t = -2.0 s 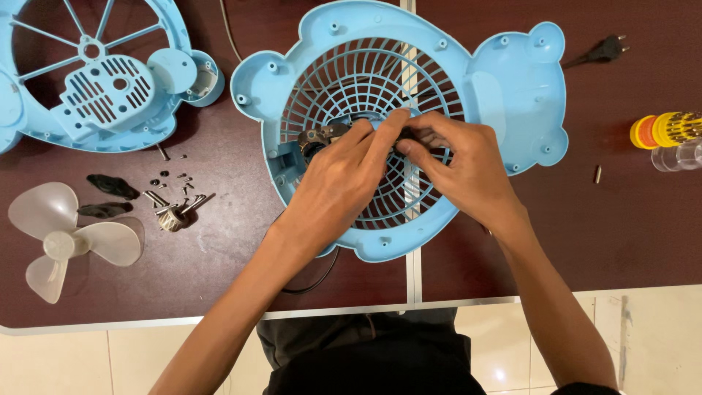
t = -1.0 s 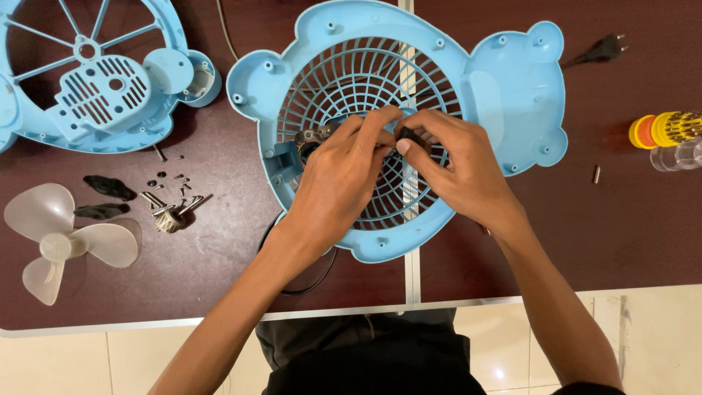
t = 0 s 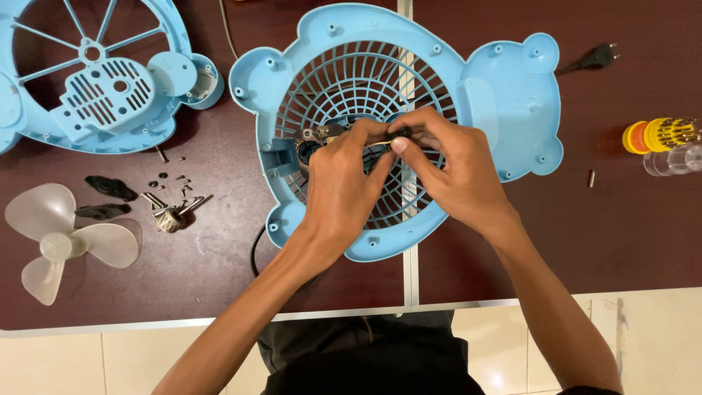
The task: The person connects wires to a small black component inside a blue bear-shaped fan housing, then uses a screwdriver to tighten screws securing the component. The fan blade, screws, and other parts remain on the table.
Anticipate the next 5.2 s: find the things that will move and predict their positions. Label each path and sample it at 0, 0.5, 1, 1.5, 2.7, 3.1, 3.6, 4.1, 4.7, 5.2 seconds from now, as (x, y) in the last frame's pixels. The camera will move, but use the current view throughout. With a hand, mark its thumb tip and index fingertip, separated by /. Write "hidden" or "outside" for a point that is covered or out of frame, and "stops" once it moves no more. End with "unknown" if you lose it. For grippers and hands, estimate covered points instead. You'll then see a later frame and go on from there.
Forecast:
left hand: (391, 153)/(383, 131) (385, 146)/(378, 131) (385, 147)/(378, 130) (386, 149)/(379, 132) (386, 144)/(379, 128) (385, 149)/(383, 113) (374, 142)/(375, 136) (384, 148)/(387, 135) stops
right hand: (393, 144)/(391, 131) (389, 134)/(389, 122) (388, 134)/(388, 125) (392, 142)/(388, 122) (390, 134)/(388, 121) (400, 129)/(396, 115) (400, 139)/(391, 117) (404, 135)/(388, 110) (401, 137)/(390, 106) (398, 139)/(385, 109)

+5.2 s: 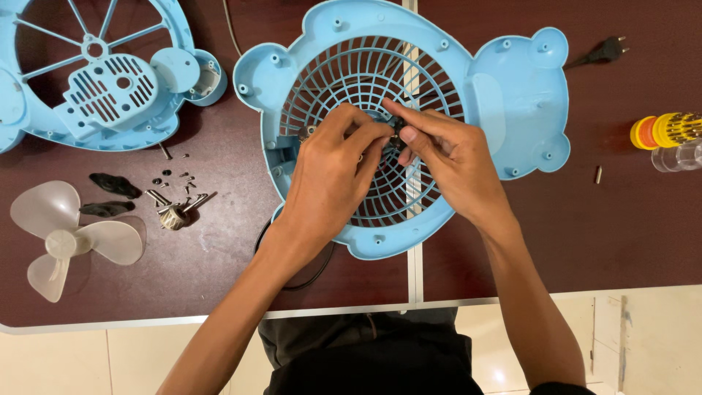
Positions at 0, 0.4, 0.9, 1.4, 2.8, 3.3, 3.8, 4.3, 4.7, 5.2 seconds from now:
left hand: (384, 144)/(388, 131) (376, 144)/(387, 128) (378, 142)/(380, 132) (380, 143)/(388, 132) (378, 144)/(379, 130) (377, 146)/(377, 135) (376, 148)/(379, 138) (368, 153)/(386, 132) (373, 148)/(387, 133) (379, 142)/(379, 122)
right hand: (399, 134)/(385, 103) (397, 134)/(385, 106) (398, 132)/(385, 118) (400, 130)/(383, 117) (397, 133)/(389, 120) (397, 134)/(389, 121) (395, 135)/(390, 123) (395, 137)/(390, 124) (395, 136)/(391, 123) (399, 130)/(397, 114)

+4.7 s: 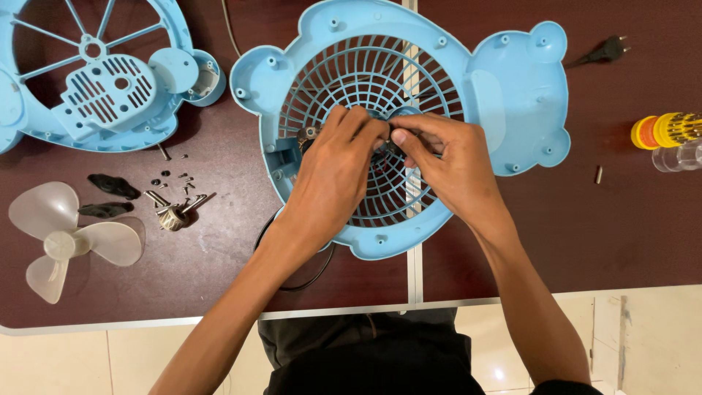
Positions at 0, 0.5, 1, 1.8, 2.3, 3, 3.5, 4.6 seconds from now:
small black switch: (391, 134) (397, 123) (408, 114) (403, 122) (411, 119) stops
thin white wire: hidden (376, 129) (381, 115) hidden hidden hidden hidden hidden
left hand: (371, 148)/(385, 133) (377, 142)/(376, 122) (366, 122)/(367, 114) (392, 141)/(391, 114) (396, 138)/(394, 112) (401, 131)/(391, 104) (399, 129)/(391, 100) (403, 136)/(401, 108)
right hand: (393, 136)/(389, 123) (397, 130)/(394, 114) (407, 124)/(405, 95) (409, 120)/(410, 113) (415, 118)/(411, 113) (418, 117)/(407, 101) (418, 124)/(411, 103) (425, 129)/(421, 119)

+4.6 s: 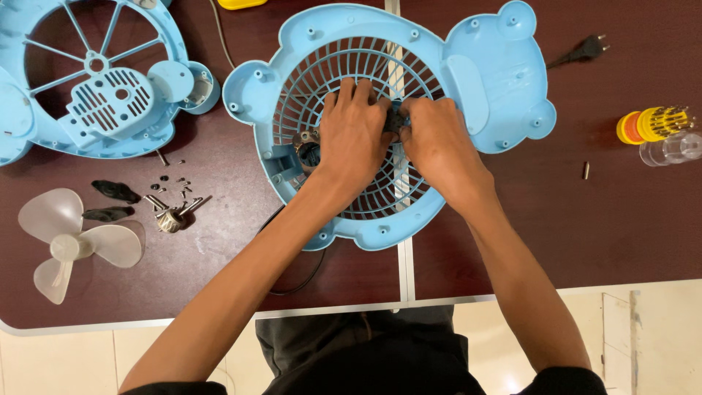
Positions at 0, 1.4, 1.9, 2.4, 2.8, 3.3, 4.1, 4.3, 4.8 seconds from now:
left hand: (389, 138)/(385, 112) (386, 137)/(388, 112) (388, 134)/(387, 111) (391, 136)/(389, 110) (392, 135)/(391, 107) (396, 136)/(388, 99) (402, 161)/(389, 108) stops
right hand: (407, 130)/(404, 121) (413, 119)/(404, 121) (406, 125)/(403, 117) (408, 127)/(406, 119) (409, 128)/(407, 119) (413, 124)/(413, 120) (414, 117)/(410, 113) (410, 124)/(413, 114) (409, 137)/(406, 111)

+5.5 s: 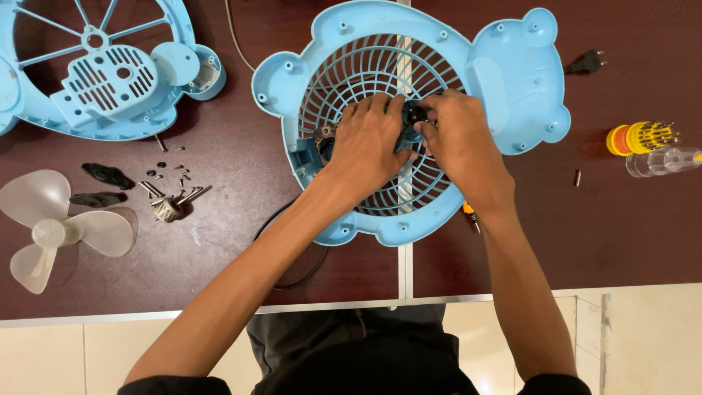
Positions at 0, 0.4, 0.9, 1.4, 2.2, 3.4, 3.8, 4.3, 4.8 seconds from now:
left hand: (410, 159)/(400, 100) (412, 154)/(400, 105) (393, 125)/(396, 102) (390, 127)/(394, 104) (388, 132)/(393, 100) (389, 133)/(394, 102) (391, 133)/(395, 102) (390, 133)/(394, 104) (394, 170)/(391, 115)

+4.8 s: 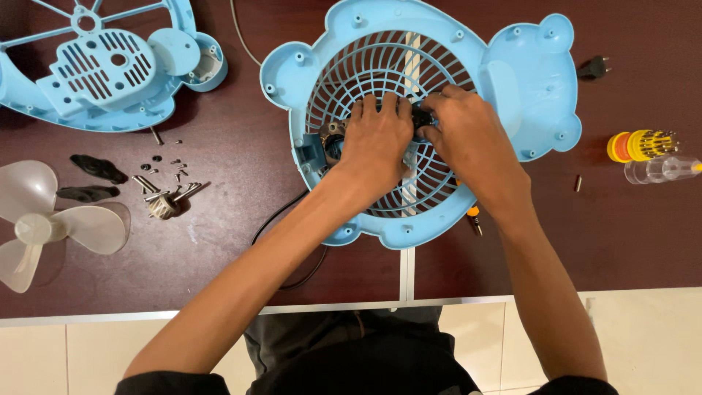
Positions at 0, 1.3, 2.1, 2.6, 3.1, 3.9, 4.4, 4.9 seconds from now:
small black switch: (422, 117) (366, 123) stops
blue bear-shaped fan housing with grille: (409, 123) (351, 132) (358, 130) (355, 131) stops
left hand: (401, 170)/(400, 114) (338, 166)/(344, 121) (321, 114)/(331, 104) (346, 125)/(349, 119) (348, 121)/(350, 115) (349, 122)/(354, 118) (355, 122)/(357, 118) (352, 122)/(353, 114)
right hand: (423, 134)/(421, 107) (371, 141)/(377, 129) (365, 145)/(368, 123) (366, 145)/(367, 123) (368, 142)/(375, 127) stops

